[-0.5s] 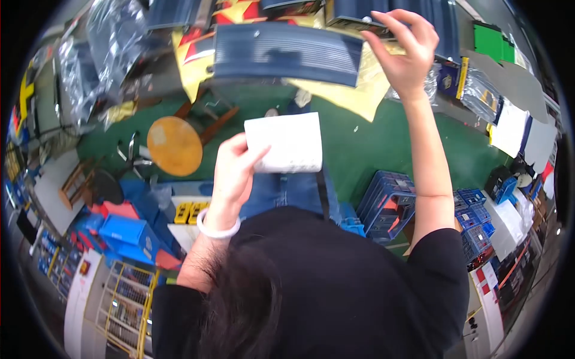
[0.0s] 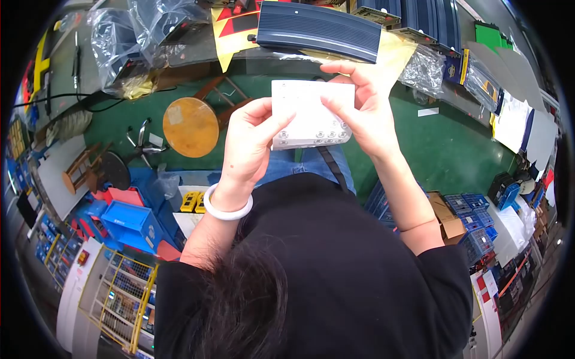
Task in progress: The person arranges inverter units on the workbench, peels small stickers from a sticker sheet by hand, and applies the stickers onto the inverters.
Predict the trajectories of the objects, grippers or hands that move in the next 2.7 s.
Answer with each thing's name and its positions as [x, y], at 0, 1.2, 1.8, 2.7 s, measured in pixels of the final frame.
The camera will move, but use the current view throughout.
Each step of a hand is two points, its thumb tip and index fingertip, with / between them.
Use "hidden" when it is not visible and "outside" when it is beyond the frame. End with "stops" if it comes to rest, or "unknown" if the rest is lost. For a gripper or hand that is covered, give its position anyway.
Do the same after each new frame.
white sticker sheet: [312, 114] [300, 134] [303, 136] [299, 139]
left hand: [291, 114]/[294, 100] [293, 134]/[296, 128] stops
right hand: [321, 99]/[322, 69] [312, 128]/[309, 120] [315, 129]/[313, 122] [308, 131]/[311, 125]

